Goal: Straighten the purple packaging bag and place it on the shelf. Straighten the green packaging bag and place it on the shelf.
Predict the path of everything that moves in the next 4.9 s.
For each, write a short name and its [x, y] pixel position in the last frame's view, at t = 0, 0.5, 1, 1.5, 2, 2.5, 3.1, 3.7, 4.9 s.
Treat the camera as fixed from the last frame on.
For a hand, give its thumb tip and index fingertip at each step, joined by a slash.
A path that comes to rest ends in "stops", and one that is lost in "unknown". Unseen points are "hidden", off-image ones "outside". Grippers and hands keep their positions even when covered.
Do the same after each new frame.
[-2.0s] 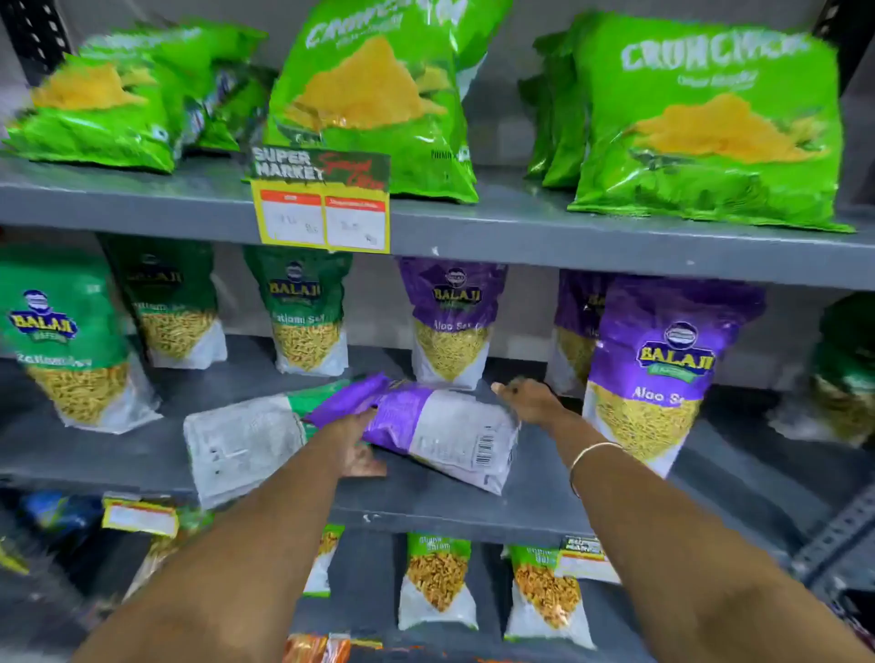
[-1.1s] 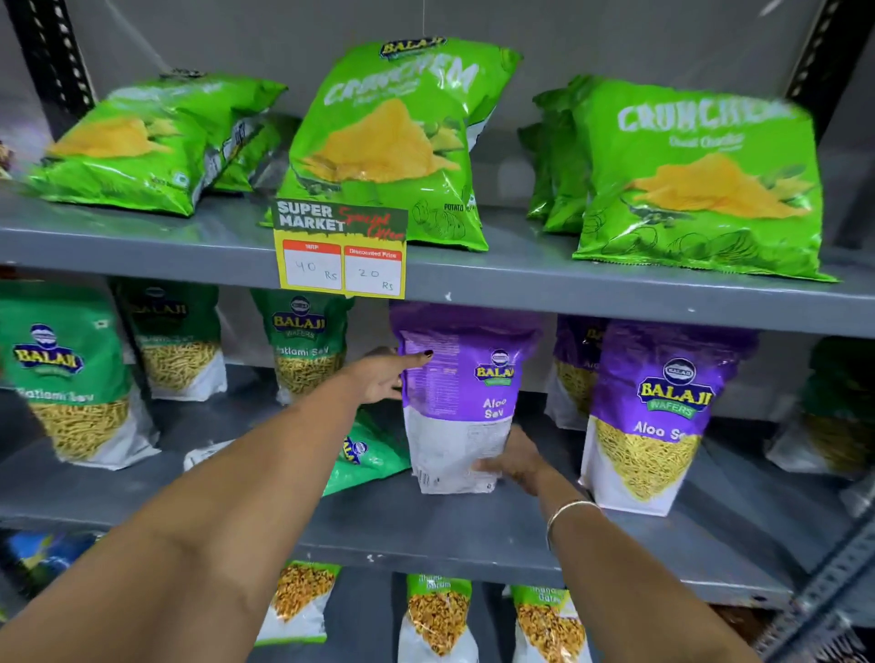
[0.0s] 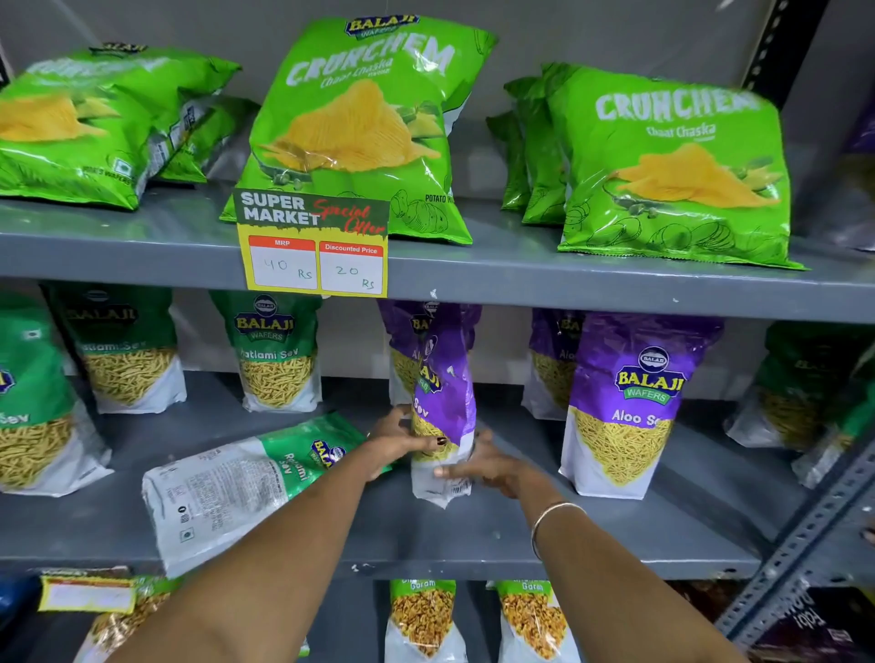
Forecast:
green Ratlami Sev bag: [253, 485] [253, 485] [253, 485] [82, 507] [54, 435] [121, 388] [151, 404] [201, 392] [250, 384]
left hand: [442, 450]/[420, 416] [421, 442]/[403, 417] [404, 454]/[384, 425] [201, 467]/[192, 484] [175, 483]/[190, 456] [205, 468]/[198, 427] [188, 456]/[192, 457] [215, 443]/[213, 421] outside
right hand: [426, 477]/[436, 444] [478, 454]/[472, 421] [483, 480]/[492, 484] [340, 464]/[331, 472] [276, 364]/[292, 351] [262, 386]/[277, 372] [215, 461]/[254, 425] [244, 456]/[283, 419] [109, 476]/[144, 475]

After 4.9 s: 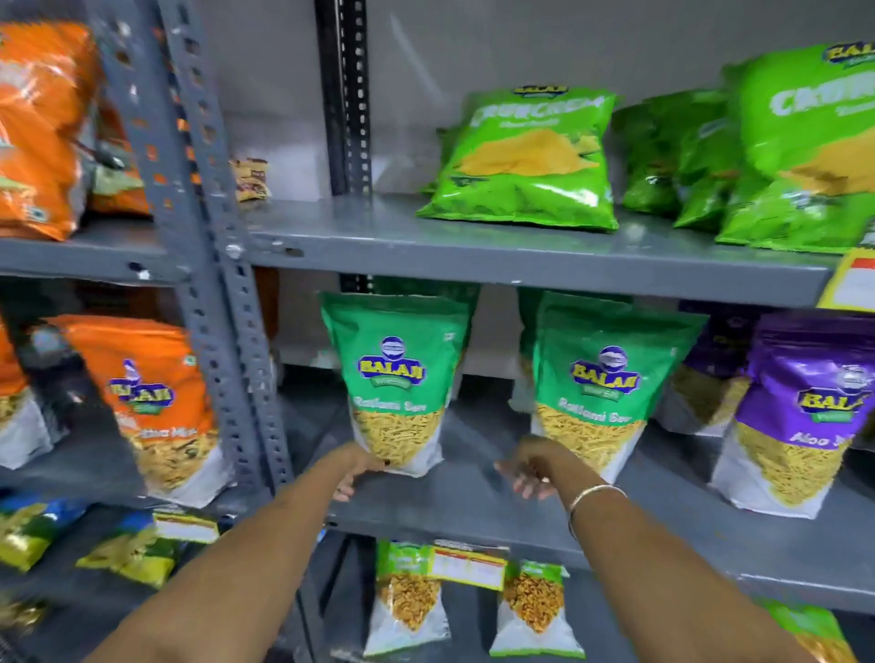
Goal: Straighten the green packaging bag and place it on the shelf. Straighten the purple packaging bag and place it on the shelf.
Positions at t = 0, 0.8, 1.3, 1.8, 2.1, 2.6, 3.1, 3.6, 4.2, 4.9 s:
purple Aloo Sev bag: [807, 413] [807, 413] [807, 413] [807, 413] [807, 413] [807, 413] [807, 413] [807, 413] [807, 424] [857, 456]
green Ratlami Sev bag: [602, 392] [602, 392] [602, 392] [602, 392] [592, 391] [607, 428] [607, 434] [591, 439] stops
green Ratlami Sev bag: [395, 383] [402, 411] [406, 412] [374, 423] stops
left hand: [390, 460]/[370, 460] [378, 489]/[362, 453] [377, 504]/[361, 461] [536, 487]/[517, 481] [566, 453]/[539, 430] [576, 491]/[548, 470] [581, 501]/[554, 473] [621, 554]/[592, 569] [778, 504]/[742, 472] [835, 533]/[761, 494]
right hand: [488, 466]/[499, 467] [402, 493]/[431, 448] [402, 500]/[434, 454] [596, 458]/[658, 453] [607, 459]/[613, 433] [627, 494]/[632, 458] [626, 504]/[633, 470] [712, 499]/[733, 491] [830, 495]/[798, 472] outside/[869, 498]

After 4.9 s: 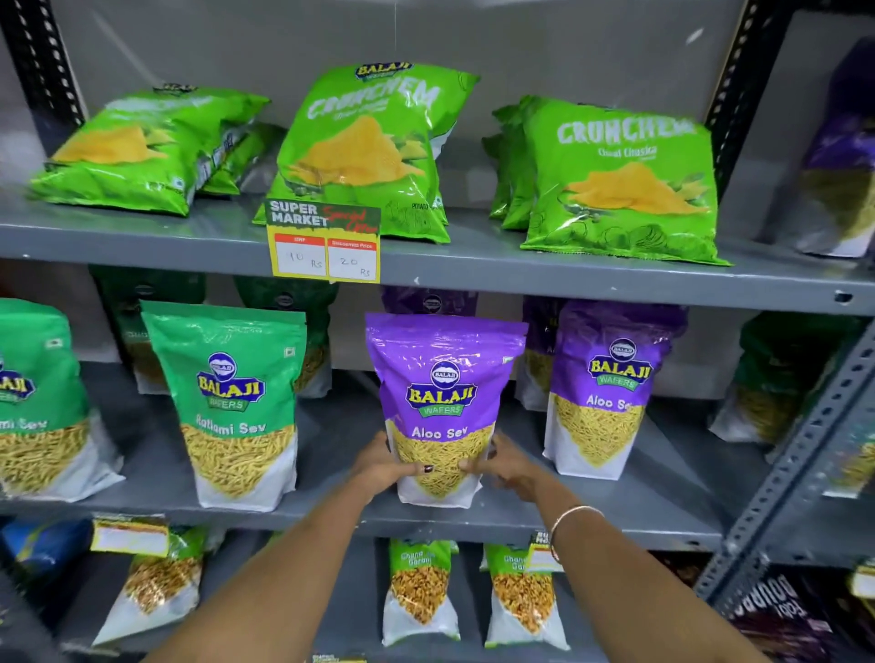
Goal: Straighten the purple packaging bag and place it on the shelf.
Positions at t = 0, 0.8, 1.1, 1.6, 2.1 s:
purple Aloo Sev bag: [610, 390] [610, 390] [610, 390] [601, 398] [629, 427]
left hand: [430, 474]/[402, 448] [416, 530]/[377, 532] [565, 468]/[535, 456] [581, 458]/[568, 444] [602, 487]/[569, 467]
right hand: [457, 476]/[460, 443] [499, 464]/[521, 450] [603, 449]/[630, 438] [613, 464]/[603, 436] [649, 496]/[656, 465]

